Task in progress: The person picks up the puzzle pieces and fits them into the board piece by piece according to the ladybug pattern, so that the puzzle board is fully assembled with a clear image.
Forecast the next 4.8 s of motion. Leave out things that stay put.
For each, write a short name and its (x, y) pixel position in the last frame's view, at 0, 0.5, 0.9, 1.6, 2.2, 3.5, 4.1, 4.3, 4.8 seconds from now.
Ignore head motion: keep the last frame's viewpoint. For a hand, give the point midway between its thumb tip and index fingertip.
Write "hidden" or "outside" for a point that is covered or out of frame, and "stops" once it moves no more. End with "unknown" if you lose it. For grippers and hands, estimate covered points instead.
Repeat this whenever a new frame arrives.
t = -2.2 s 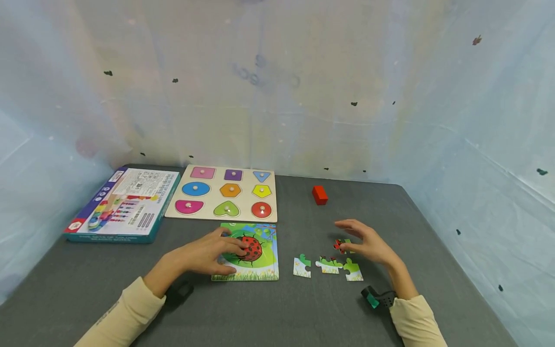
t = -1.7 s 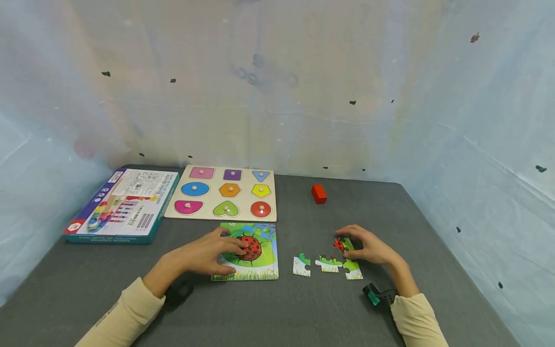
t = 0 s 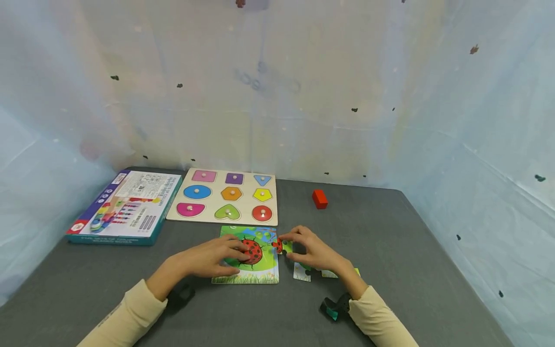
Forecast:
red and green ladybug jigsaw piece: (283, 247) (261, 249) stops
left hand: (241, 268) (241, 268) (244, 266) (244, 266) (245, 267) (240, 267) (227, 266) stops
right hand: (280, 249) (262, 253) (261, 255) (261, 256) (260, 256) (263, 253) (262, 254) (262, 255) (268, 249)

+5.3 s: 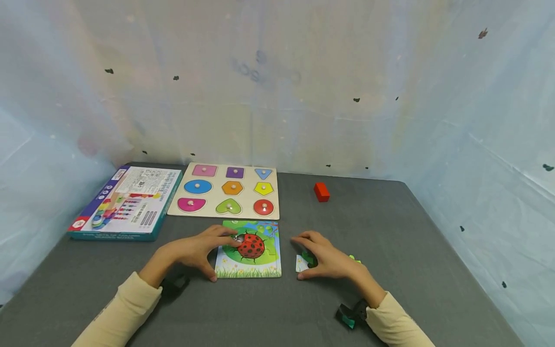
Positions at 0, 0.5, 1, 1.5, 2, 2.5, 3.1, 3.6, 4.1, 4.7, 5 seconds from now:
white and dark green corner jigsaw piece: (304, 262) (303, 261) (295, 255) (248, 256) (234, 258) (229, 261) (228, 261) (232, 264) stops
left hand: (225, 264) (225, 264) (227, 260) (226, 257) (229, 253) (228, 254) (227, 257) (227, 256) (229, 252) (235, 256) (234, 258)
right hand: (291, 259) (296, 263) (288, 258) (242, 259) (227, 262) (225, 263) (222, 265) (230, 262) stops

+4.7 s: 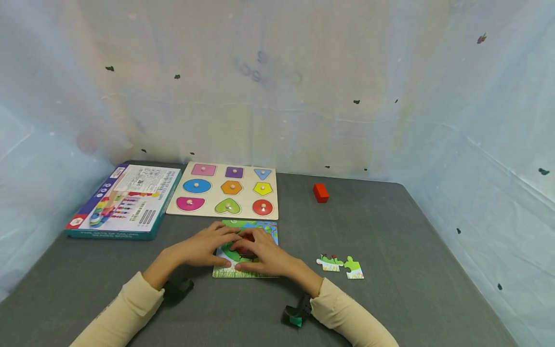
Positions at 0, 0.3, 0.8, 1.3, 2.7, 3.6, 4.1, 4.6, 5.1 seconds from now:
green and white edge jigsaw piece with red tips: (330, 263) (330, 263) (330, 263) (330, 263) (298, 249) (251, 257) (248, 261) stops
right hand: (229, 261) (232, 260) (267, 245) (309, 253) (285, 254) (238, 264) (237, 270) (234, 269) (247, 266)

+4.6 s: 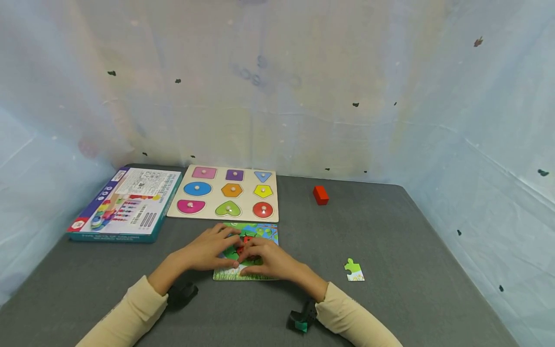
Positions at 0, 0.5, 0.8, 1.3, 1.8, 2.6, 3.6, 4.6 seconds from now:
lime green and white corner jigsaw piece: (354, 270) (354, 270) (354, 270) (354, 270) (354, 270) (354, 270) (352, 267) (310, 258)
right hand: (235, 271) (247, 268) (249, 268) (248, 266) (248, 266) (298, 247) (351, 267) (309, 261)

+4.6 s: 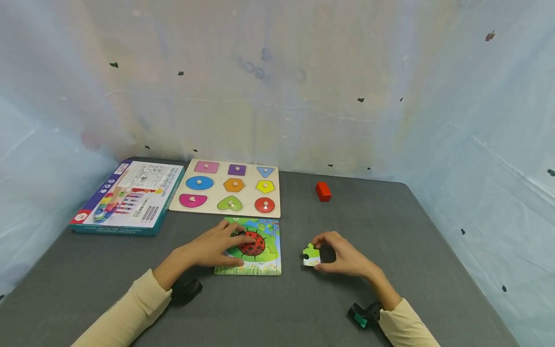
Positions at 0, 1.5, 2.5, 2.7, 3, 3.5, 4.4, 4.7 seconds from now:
lime green and white corner jigsaw piece: (311, 255) (269, 259) stops
left hand: (245, 255) (248, 258) (249, 260) (250, 263) (250, 265) (249, 266) (246, 264) (245, 261)
right hand: (310, 258) (266, 260) stops

